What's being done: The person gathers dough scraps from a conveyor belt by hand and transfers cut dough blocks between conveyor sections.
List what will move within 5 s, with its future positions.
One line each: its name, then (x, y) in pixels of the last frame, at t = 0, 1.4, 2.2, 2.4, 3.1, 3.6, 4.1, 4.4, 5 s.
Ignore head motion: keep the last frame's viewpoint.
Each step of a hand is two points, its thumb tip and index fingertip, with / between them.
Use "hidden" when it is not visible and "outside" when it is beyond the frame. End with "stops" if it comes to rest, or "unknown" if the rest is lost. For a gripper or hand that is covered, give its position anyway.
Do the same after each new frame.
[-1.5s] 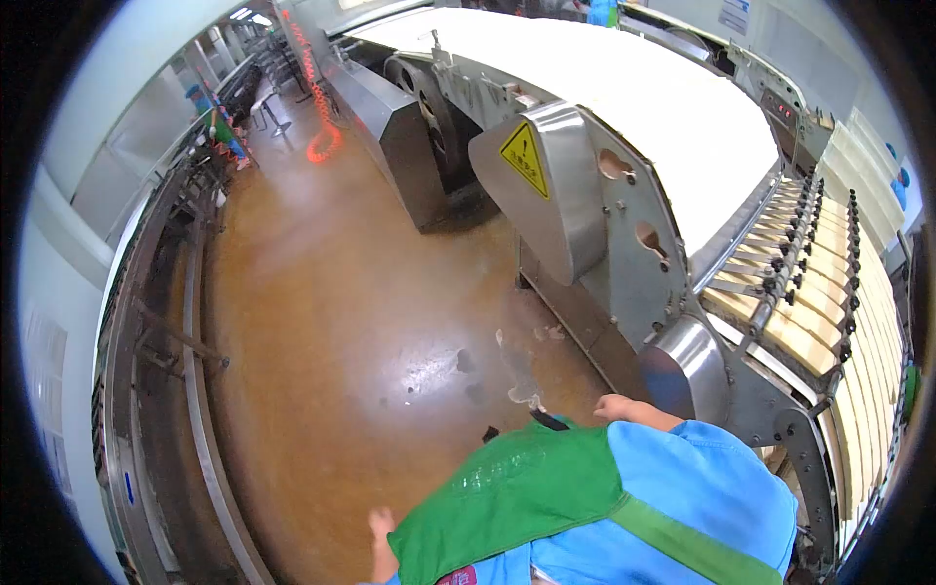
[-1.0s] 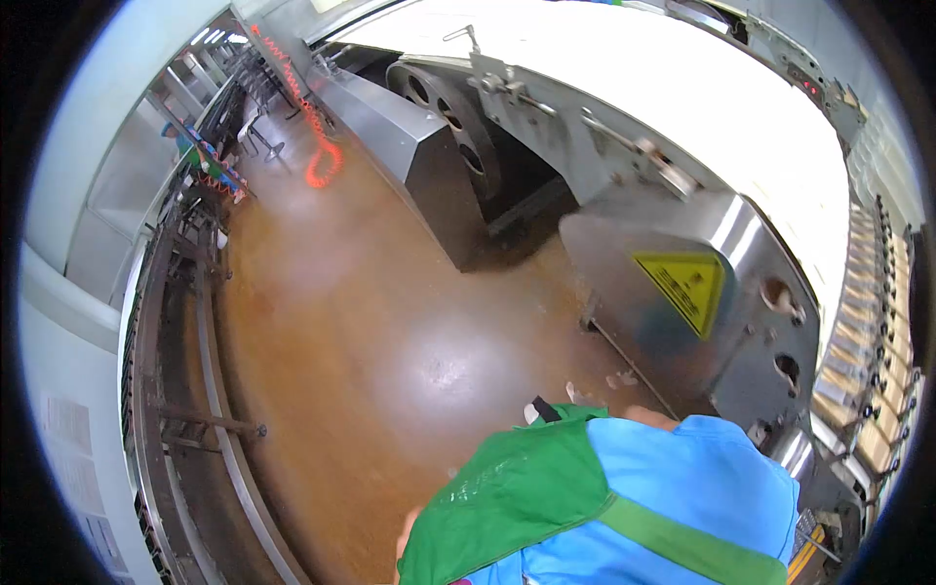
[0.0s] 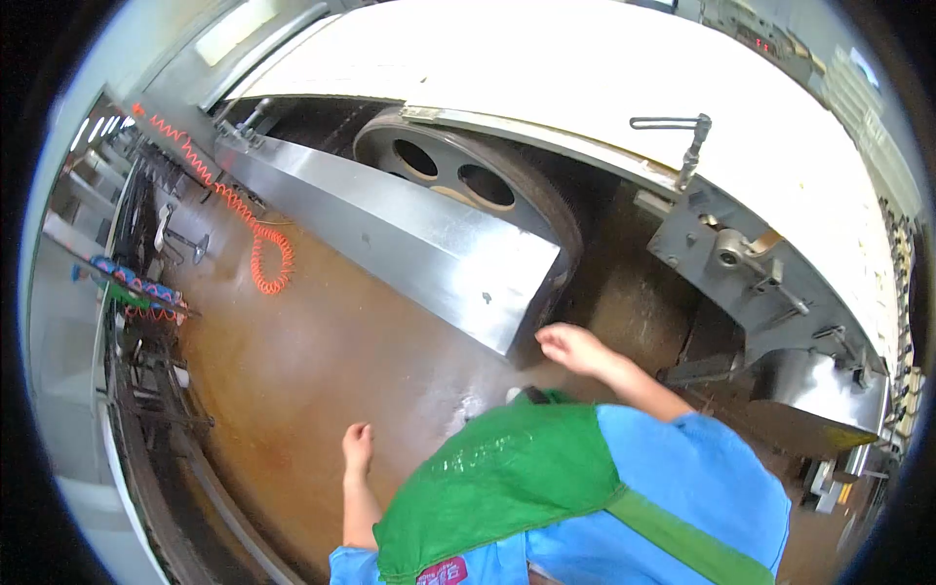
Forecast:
bunch of pale dough scraps: hidden (442, 77) (468, 80) (463, 79) (468, 75) (476, 88) (487, 107) (485, 147) (493, 195)
left hand: (367, 427)/(366, 426) (435, 77)/(438, 71) (466, 82)/(460, 69) (467, 79)/(463, 73) (472, 75)/(464, 72) (464, 68)/(463, 69) (483, 85)/(494, 88) (474, 137)/(505, 139) (479, 172)/(511, 175)
right hand: (545, 353)/(540, 340) (498, 70)/(496, 67) (529, 77)/(538, 75) (535, 83)/(543, 81) (564, 92)/(573, 87) (598, 100)/(601, 93) (535, 78)/(540, 65) (474, 158)/(481, 137) (601, 108)/(605, 106)

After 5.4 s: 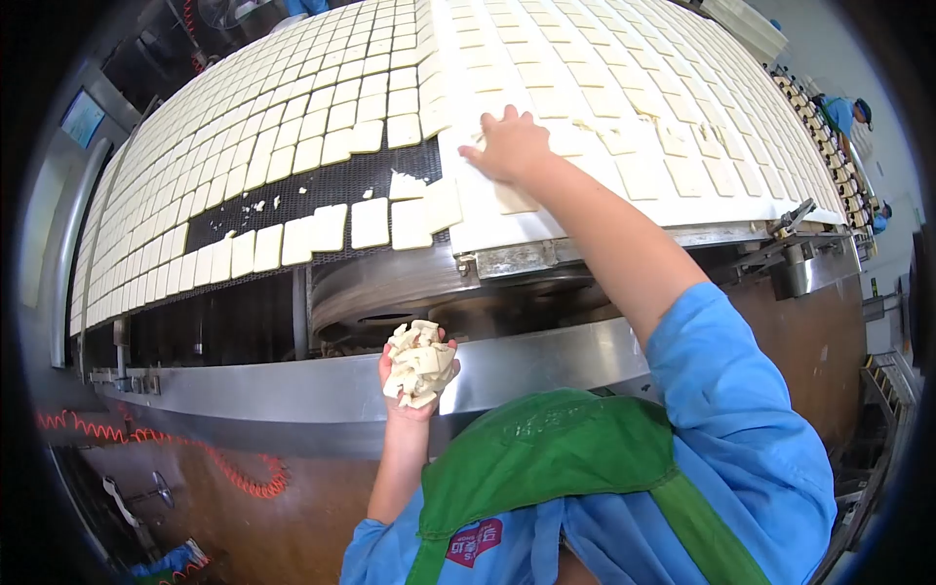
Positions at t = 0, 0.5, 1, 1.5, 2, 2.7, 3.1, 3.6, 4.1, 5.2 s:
bunch of pale dough scraps: (418, 363) (426, 365) (440, 362) (455, 358) (470, 357) (492, 361) (551, 325) (646, 342) (754, 352) (819, 343)
left hand: (381, 344)/(420, 324) (408, 343)/(443, 322) unknown
right hand: (479, 144)/(490, 124) (541, 122)/(543, 112) (545, 132)/(542, 122) (608, 141)/(612, 121) (647, 128)/(651, 111) (661, 120)/(663, 104) (718, 285)/(712, 263) (769, 356)/(774, 341) (829, 359)/(834, 349) (863, 327)/(866, 324)

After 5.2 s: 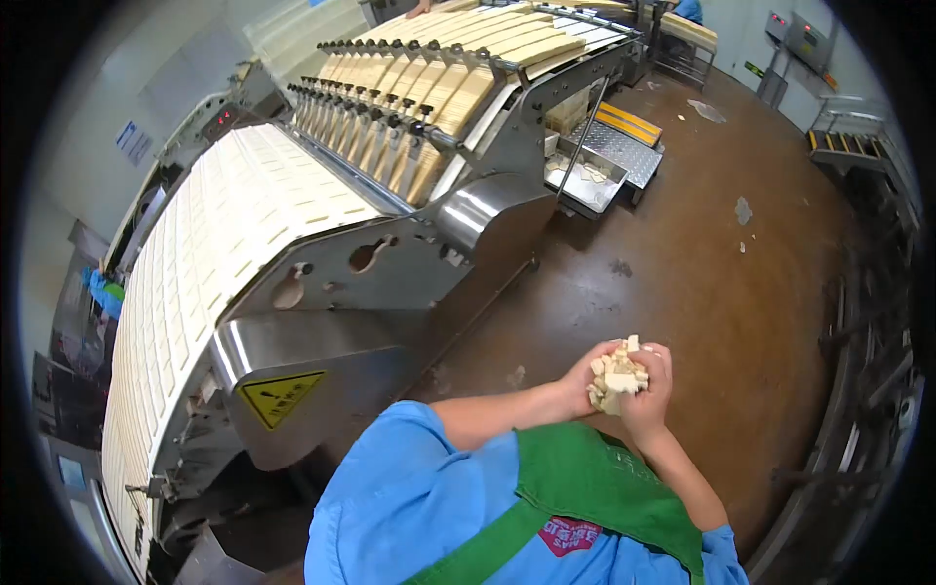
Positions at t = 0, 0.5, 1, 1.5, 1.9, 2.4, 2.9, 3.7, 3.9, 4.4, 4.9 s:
bunch of pale dough scraps: (617, 376) (710, 263) (689, 186) (666, 129) (608, 92) (543, 64) (543, 64) hidden hidden hidden hidden
left hand: (614, 341)/(631, 352) (725, 178)/(736, 183) (723, 110)/(732, 113) (679, 58)/(687, 58) (631, 20)/(636, 19) (589, 20)/(592, 22) (578, 16)/(580, 16) outside outside outside outside
right hand: (618, 373)/(632, 354) (733, 189)/(737, 176) (735, 111)/(736, 104) (690, 56)/(689, 50) (641, 17)/(636, 13) (602, 18)/(598, 20) (615, 21)/(612, 23) (581, 1)/(577, 3) (581, 0)/(576, 4) (575, 2)/outside outside

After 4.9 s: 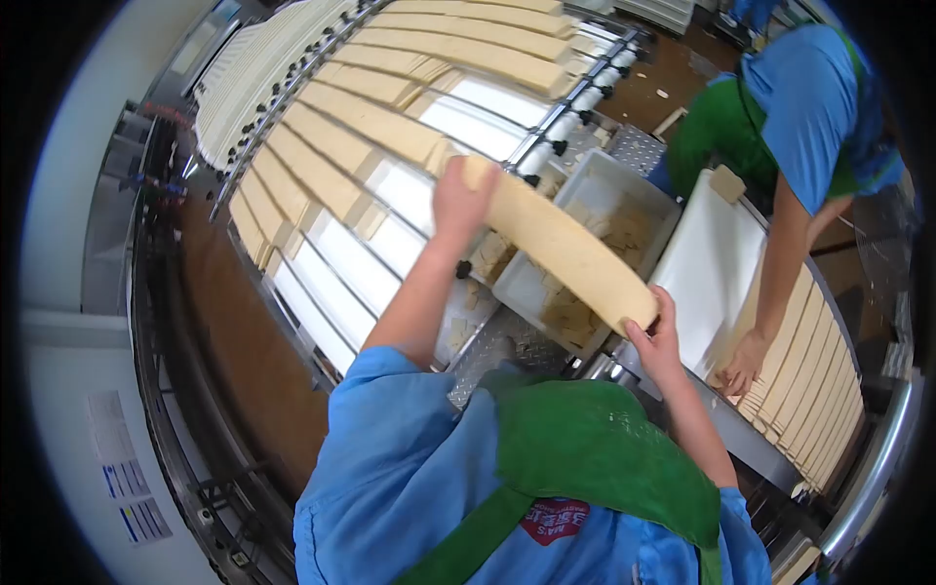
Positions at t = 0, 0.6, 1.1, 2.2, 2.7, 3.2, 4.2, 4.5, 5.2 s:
long stacked dough block: (563, 246) (337, 309) (320, 284) (300, 263) stops
long stacked dough block: hidden hidden hidden (779, 338) (783, 345) (732, 306) (311, 342) (300, 323) (275, 287)
small dough end piece: hidden hidden hidden hidden hidden hidden (364, 381) (341, 367) (312, 330)
left hand: (497, 171)/(470, 163) (300, 252)/(302, 260) (292, 245)/(285, 239) (751, 302)/(749, 298) (805, 308)/(814, 276) (715, 249)/(693, 211) (269, 285)/(276, 290) (275, 259)/(277, 267) (266, 259)/(265, 257)
right hand: (623, 329)/(649, 288) (379, 369)/(379, 339) (357, 327)/(355, 318) (748, 403)/(755, 403) (739, 395)/(748, 394) (724, 382)/(749, 356) (363, 390)/(359, 360) (338, 368)/(340, 346) (317, 336)/(316, 329)

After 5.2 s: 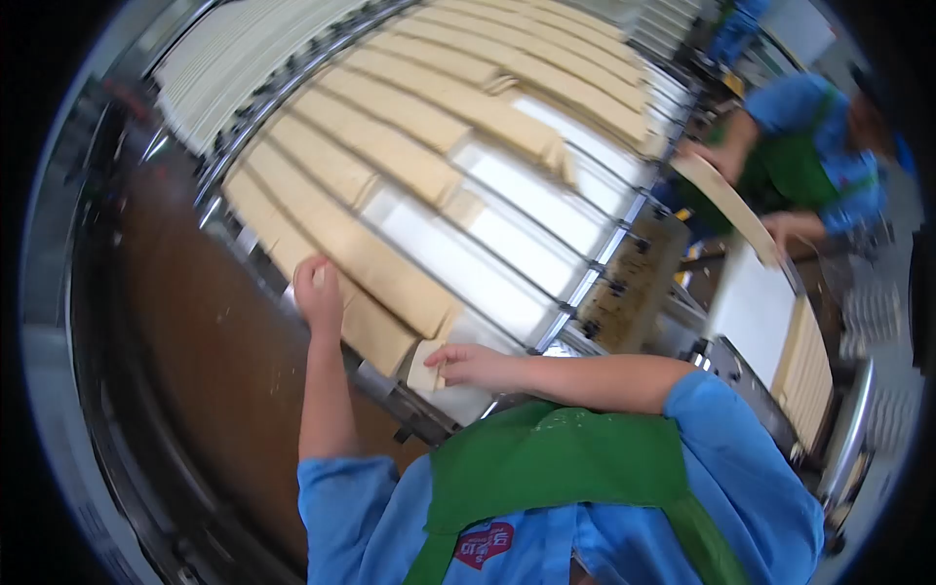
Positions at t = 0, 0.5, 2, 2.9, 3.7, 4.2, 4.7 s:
long stacked dough block: hidden (815, 355) (812, 350) (763, 307) (551, 197) (530, 177) (530, 177)
small dough end piece: (426, 367) (658, 334) hidden hidden hidden hidden hidden
small dough end piece: hidden hidden hidden hidden (602, 251) (670, 293) hidden
left hand: (329, 265)/(324, 261) (518, 299)/(521, 298) (800, 320)/(805, 299) (737, 271)/(722, 250) (525, 197)/(517, 185) (613, 251)/(613, 247) (746, 306)/(746, 304)
right hand: (441, 375)/(428, 366) (666, 356)/(657, 352) (773, 386)/(779, 391) (753, 354)/(771, 328) (611, 250)/(604, 235) (685, 297)/(676, 293) (765, 398)/(763, 395)

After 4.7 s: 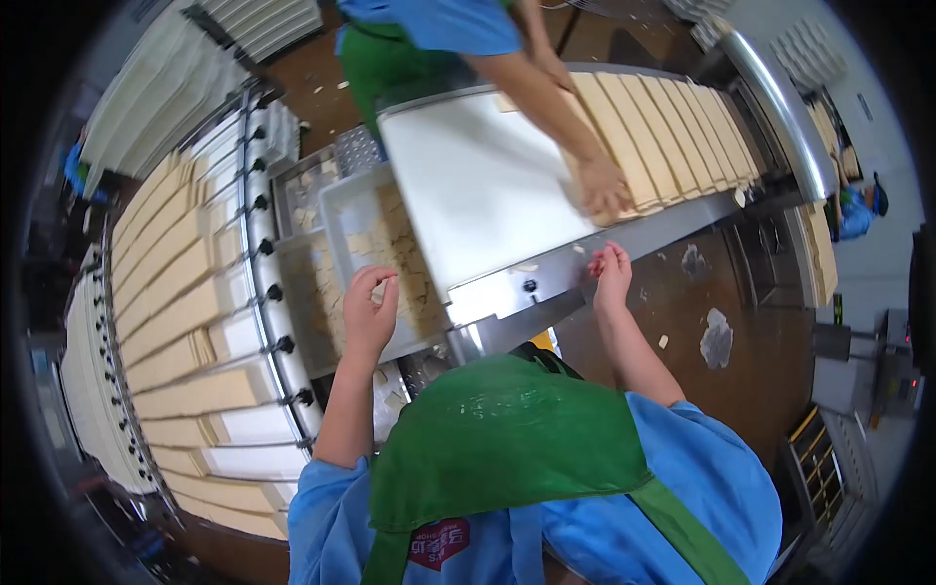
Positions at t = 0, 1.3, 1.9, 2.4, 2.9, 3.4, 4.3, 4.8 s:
long stacked dough block: hidden (573, 159) (459, 223) (298, 437) (257, 463) (206, 399) (206, 399) hidden
long stacked dough block: hidden (608, 143) (608, 143) (608, 143) (608, 143) (608, 143) (608, 143) (587, 155)
small dough end piece: hidden hidden hidden (352, 415) (294, 466) (277, 459) hidden hidden
left hand: (393, 279)/(393, 274) (555, 104)/(524, 83) (397, 222)/(352, 229) (223, 457)/(229, 453) (206, 461)/(207, 464) (228, 451)/(219, 448) (498, 212)/(495, 212) (574, 98)/(565, 80)
right hand: (608, 246)/(605, 242) (617, 208)/(620, 200) (539, 236)/(530, 189) (360, 426)/(332, 400) (294, 470)/(280, 451) (278, 450)/(276, 446) (625, 216)/(635, 213) (610, 214)/(633, 203)

